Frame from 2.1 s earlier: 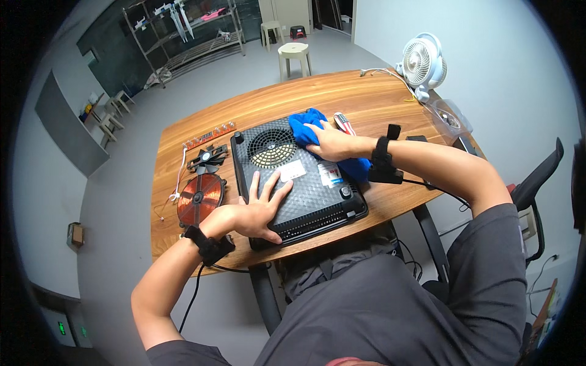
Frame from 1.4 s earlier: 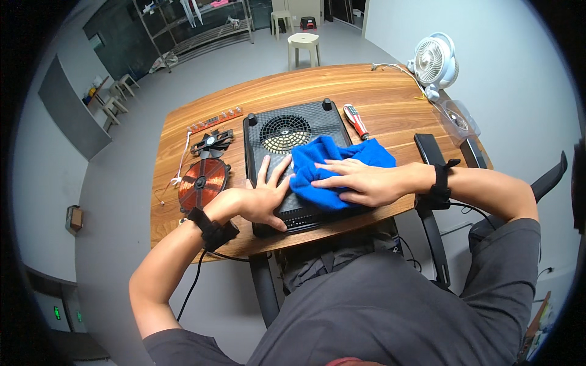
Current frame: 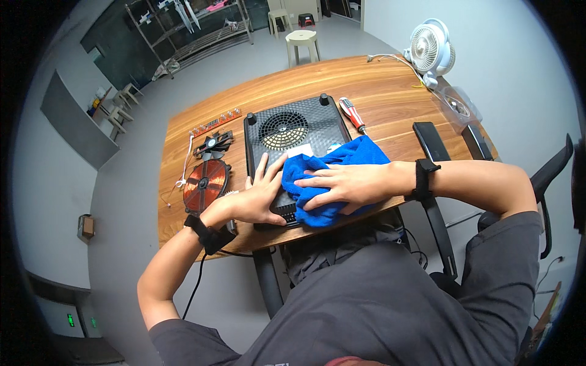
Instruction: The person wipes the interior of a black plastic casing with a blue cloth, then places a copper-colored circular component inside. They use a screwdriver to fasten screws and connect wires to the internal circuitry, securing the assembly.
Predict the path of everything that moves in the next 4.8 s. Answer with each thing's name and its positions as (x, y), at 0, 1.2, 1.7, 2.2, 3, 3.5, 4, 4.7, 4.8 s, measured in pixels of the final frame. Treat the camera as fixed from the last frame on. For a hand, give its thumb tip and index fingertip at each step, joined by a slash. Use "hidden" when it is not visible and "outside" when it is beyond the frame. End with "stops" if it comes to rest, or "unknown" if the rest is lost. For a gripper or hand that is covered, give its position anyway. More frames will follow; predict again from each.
blue cloth: (333, 178) (331, 179) (304, 192) (308, 182) (305, 178) (308, 175) (306, 167) (299, 152) (299, 155)
left hand: (282, 226)/(294, 166) (258, 185)/(280, 167) (250, 161)/(278, 148) (259, 155)/(275, 151) (257, 154)/(273, 149) (265, 193)/(258, 192) (283, 204)/(292, 188) (283, 209)/(290, 192) (285, 208)/(290, 192)
right hand: (344, 212)/(306, 210) (338, 211)/(301, 203) (289, 225)/(255, 220) (279, 190)/(252, 183) (280, 186)/(247, 184) (277, 192)/(245, 178) (277, 177)/(246, 168) (266, 156)/(245, 153) (266, 162)/(245, 160)

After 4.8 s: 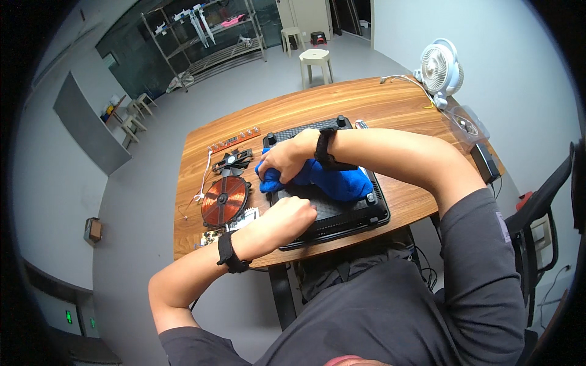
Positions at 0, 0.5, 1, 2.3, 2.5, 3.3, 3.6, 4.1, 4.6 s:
blue cloth: (317, 175) (312, 165) (329, 177) (397, 141) (398, 142) (408, 144) stops
black plastic vented casing: (320, 181) (320, 181) (320, 181) (320, 181) (320, 181) (321, 178) (321, 169) (297, 167) (250, 157)
left hand: (301, 225)/(307, 210) (306, 221)/(307, 211) (309, 218)/(307, 213) (299, 223)/(305, 210) (299, 224)/(307, 210) (287, 209)/(284, 184) (283, 202)/(277, 182) (321, 112)/(287, 98) (260, 106)/(239, 84)
right hand: (284, 180)/(263, 178) (289, 160)/(265, 153) (328, 171)/(296, 157) (390, 133)/(382, 116) (383, 130)/(377, 111) (338, 123)/(339, 114) (328, 110)/(331, 99) (278, 83)/(288, 73) (287, 74)/(286, 67)

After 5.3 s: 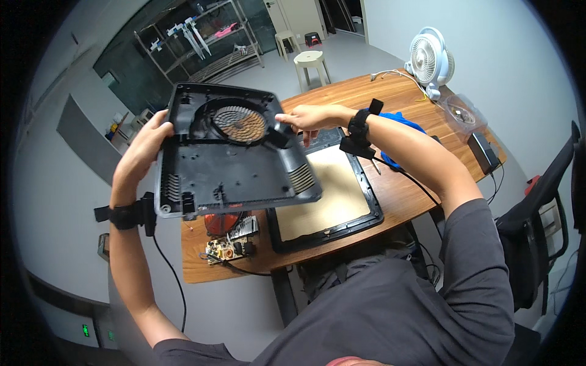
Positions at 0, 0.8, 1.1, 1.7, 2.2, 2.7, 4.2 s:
black plastic vented casing: (233, 151) (316, 184) stops
round copper induction coil: (223, 221) (223, 221) (223, 221) (223, 221) (223, 221) (223, 221) (213, 211)
left hand: (172, 130)/(177, 116) (266, 192)/(262, 180) (267, 193)/(262, 183) (274, 195)/(260, 182) (271, 193)/(257, 184) (212, 209)/(207, 209) (232, 267)/(219, 245)
right hand: (279, 119)/(297, 134) (349, 153)/(362, 156) (351, 152)/(364, 155) (353, 149)/(362, 142) (349, 146)/(357, 141) (306, 134)/(320, 130) (231, 181)/(236, 184)

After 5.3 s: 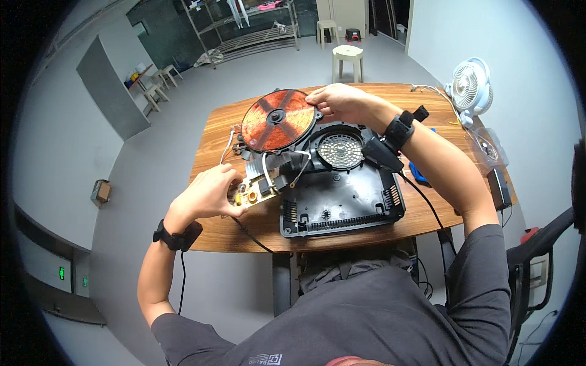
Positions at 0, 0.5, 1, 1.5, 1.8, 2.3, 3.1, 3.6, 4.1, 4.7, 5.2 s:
round copper induction coil: (277, 119) (339, 124) (347, 137) (343, 142) (343, 142) (341, 147) stops
main circuit board with heat sink: (259, 187) (337, 184) (345, 191) (349, 193) (350, 193) (349, 194) (341, 194) stops
stars-and-stripes screwdriver: (392, 145) (392, 145) (392, 145) (392, 145) (392, 145) (392, 145) (392, 145) (390, 143) (393, 115) (315, 91) (310, 107)
left hand: (244, 210)/(237, 184) (320, 206)/(309, 178) (322, 207)/(318, 180) (328, 207)/(321, 183) (328, 210)/(325, 184) (331, 194)/(323, 182) (245, 179)/(243, 175) (252, 178)/(249, 174) (251, 178)/(248, 176) (288, 158)/(288, 154) (288, 159)/(290, 153)
right hand: (305, 98)/(301, 105) (358, 102)/(355, 111) (361, 117)/(358, 125) (355, 122)/(353, 129) (356, 123)/(354, 128) (357, 130)/(359, 125) (385, 127)/(395, 117) (385, 140)/(393, 128) (388, 105)/(398, 93) (304, 83)/(319, 68) (292, 101)/(306, 85)

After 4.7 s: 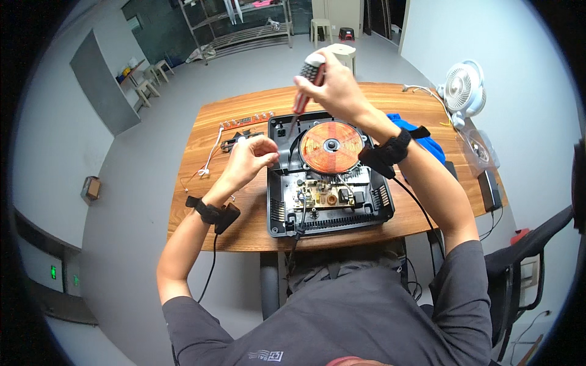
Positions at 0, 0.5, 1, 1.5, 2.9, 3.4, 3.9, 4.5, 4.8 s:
stars-and-stripes screwdriver: (306, 90) (297, 106) (304, 105) (315, 104) (291, 134) (286, 149) (284, 160) stops
small metal screw: (277, 154) (281, 155) (284, 154) (289, 154) (287, 182) (288, 192) (289, 198) stops
left hand: (276, 157)/(276, 152) (277, 157)/(279, 151) (282, 157)/(283, 152) (286, 156)/(287, 149) (291, 210)/(302, 179) (289, 210)/(301, 181) (291, 210)/(299, 183) (291, 214)/(296, 180) (292, 215)/(296, 179)
right hand: (294, 81)/(310, 66) (282, 99)/(296, 82) (288, 97)/(303, 82) (299, 97)/(315, 86) (288, 124)/(301, 107) (282, 152)/(290, 120) (279, 166)/(282, 134) (278, 175)/(280, 142) (277, 178)/(278, 143)

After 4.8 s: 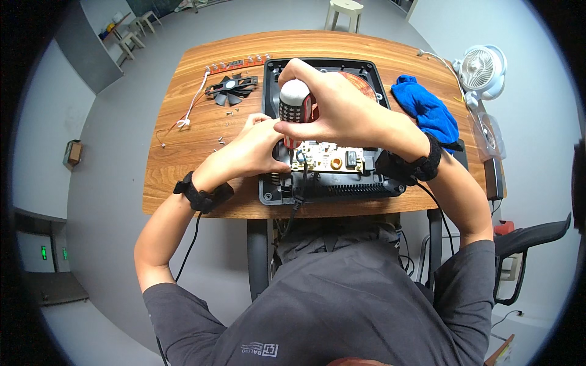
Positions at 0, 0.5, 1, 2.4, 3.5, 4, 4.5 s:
stars-and-stripes screwdriver: (294, 116) (293, 119) (286, 126) (289, 144) (287, 141) (291, 145) (293, 148)
left hand: (286, 175)/(293, 133) (285, 174)/(292, 133) (285, 173)/(289, 143) (282, 170)/(291, 133) (281, 168)/(290, 135) (284, 172)/(284, 144) (279, 167)/(289, 133)
right hand: (277, 133)/(281, 88) (279, 135)/(280, 92) (283, 140)/(266, 106) (273, 120)/(289, 112) (277, 120)/(276, 112) (285, 124)/(285, 111) (285, 124)/(290, 113)

